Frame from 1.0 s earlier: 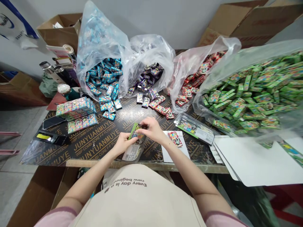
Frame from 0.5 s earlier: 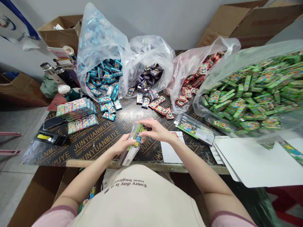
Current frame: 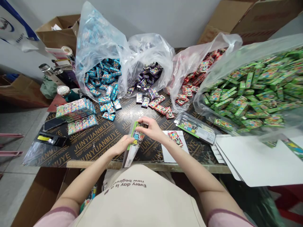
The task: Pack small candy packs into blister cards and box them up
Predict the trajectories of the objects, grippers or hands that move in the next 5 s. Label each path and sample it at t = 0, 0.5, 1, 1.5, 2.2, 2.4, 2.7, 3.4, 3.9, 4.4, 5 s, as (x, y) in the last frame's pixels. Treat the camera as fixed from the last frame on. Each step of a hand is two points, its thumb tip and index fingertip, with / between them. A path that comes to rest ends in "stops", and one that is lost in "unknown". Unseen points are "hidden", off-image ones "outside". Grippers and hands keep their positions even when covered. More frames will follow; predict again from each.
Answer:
clear printed blister sleeve: (134, 143) (135, 137) (136, 131) (140, 142) (139, 142) (139, 143) (138, 145) (138, 145) (138, 146) (130, 135) (107, 148)
blue candy pack: (109, 116) (109, 116) (109, 116) (109, 116) (109, 116) (109, 116) (109, 116) (109, 116) (109, 116) (109, 116) (114, 120)
left hand: (135, 138)/(140, 140) (132, 132)/(128, 139) (135, 138)/(135, 133) (140, 134)/(139, 129) (134, 126)/(136, 127) (133, 124)/(136, 126) (136, 130)/(136, 127) (135, 134)/(135, 135) (134, 133)/(135, 134) (122, 125)/(122, 123) (112, 130)/(113, 129)
right hand: (136, 128)/(137, 123) (135, 126)/(136, 126) (140, 139)/(139, 131) (147, 127)/(146, 125) (149, 125)/(144, 124) (147, 124)/(143, 125) (145, 129)/(145, 127) (143, 133)/(142, 130) (143, 131)/(143, 131) (132, 120)/(131, 111) (117, 126)/(116, 116)

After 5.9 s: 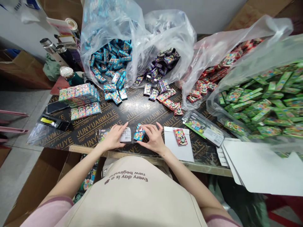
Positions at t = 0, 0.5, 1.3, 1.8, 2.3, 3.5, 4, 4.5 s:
clear printed blister sleeve: (116, 136) (120, 132) (123, 133) (126, 127) (121, 133) (124, 130) (119, 130) (123, 128)
purple candy pack: (153, 95) (153, 95) (153, 95) (153, 95) (149, 102) hidden hidden hidden
red candy pack: (170, 105) (170, 105) (170, 105) (170, 105) (170, 105) (170, 104) (142, 125) (143, 128)
left hand: (124, 143)/(128, 123) (129, 140)/(138, 125) (130, 142)/(138, 120) (135, 135)/(136, 113) (130, 138)/(137, 127) (135, 136)/(136, 115) (144, 124)/(141, 128) (130, 137)/(133, 116)
right hand: (139, 141)/(140, 126) (142, 141)/(143, 125) (144, 143)/(142, 125) (141, 133)/(138, 120) (149, 108)/(148, 95) (168, 108)/(172, 99) (146, 133)/(147, 113) (145, 135)/(145, 120)

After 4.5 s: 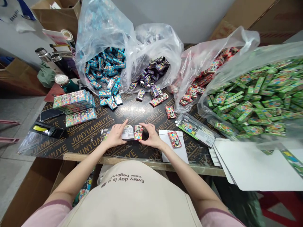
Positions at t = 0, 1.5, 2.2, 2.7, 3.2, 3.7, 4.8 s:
clear printed blister sleeve: (118, 133) (124, 136) (125, 135) (125, 133) (127, 135) (142, 139) (139, 142)
green candy pack: hidden (150, 126) (151, 129) (153, 128) (145, 135) (144, 124) hidden
left hand: (126, 141)/(128, 120) (149, 131)/(145, 122) (138, 139)/(137, 121) (130, 141)/(131, 120) (131, 142)/(134, 120) (139, 129)/(138, 124) (138, 126)/(137, 125)
right hand: (141, 139)/(139, 124) (147, 134)/(155, 116) (150, 139)/(153, 123) (151, 136)/(160, 120) (145, 144)/(146, 124) (150, 121)/(150, 119) (145, 126)/(146, 127)

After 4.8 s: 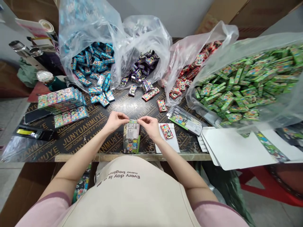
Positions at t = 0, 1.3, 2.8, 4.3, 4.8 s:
clear printed blister sleeve: (132, 136) (134, 138) (132, 137) (128, 139) (126, 140)
left hand: (130, 121)/(129, 121) (133, 124)/(136, 123) (129, 123)/(131, 122) (133, 126)/(131, 125) (133, 129)/(133, 129)
right hand: (138, 120)/(139, 121) (161, 124)/(161, 125) (142, 118)/(142, 113) (136, 122)/(139, 117) (136, 126)/(141, 120)

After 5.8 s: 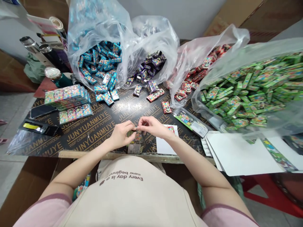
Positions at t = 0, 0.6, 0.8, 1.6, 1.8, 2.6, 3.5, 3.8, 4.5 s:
clear printed blister sleeve: (136, 141) (135, 141) (136, 140) (125, 125) (83, 112) (75, 112) stops
clear printed blister sleeve: (191, 122) (191, 122) (191, 122) (191, 122) (191, 122) (191, 122) (149, 113) (131, 132) (129, 132)
left hand: (136, 132)/(137, 132) (138, 130)/(137, 131) (142, 127)/(136, 131) (123, 127)/(123, 123) (90, 115)/(91, 107) (88, 114)/(86, 109) (145, 123)/(138, 106) (133, 127)/(141, 123) (131, 125)/(133, 128)
right hand: (135, 128)/(140, 129) (136, 127)/(143, 123) (138, 126)/(144, 124) (150, 136)/(152, 123) unknown

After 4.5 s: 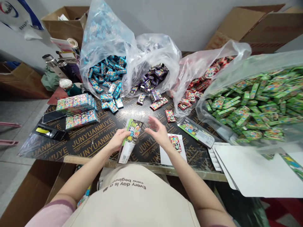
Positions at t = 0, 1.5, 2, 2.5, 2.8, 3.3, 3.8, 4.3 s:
clear printed blister sleeve: (131, 140) (139, 144) (137, 146) (136, 146) (136, 147) (132, 137) (116, 140) (111, 140)
blue candy pack: (119, 103) (119, 103) (119, 103) (119, 103) (119, 103) (119, 103) (118, 103) (140, 124)
left hand: (133, 133)/(135, 136) (136, 138)/(136, 135) (135, 131)/(135, 129) (135, 133)/(134, 132) (134, 136)/(133, 138) (123, 124)/(123, 123) (110, 139)/(109, 132) (123, 145)/(129, 131)
right hand: (143, 129)/(145, 119) (151, 128)/(146, 127) (145, 133)/(144, 130) (141, 133)/(141, 134) (143, 135)/(141, 135) (135, 120)/(133, 113) (120, 106)/(121, 100) (142, 127)/(141, 116)

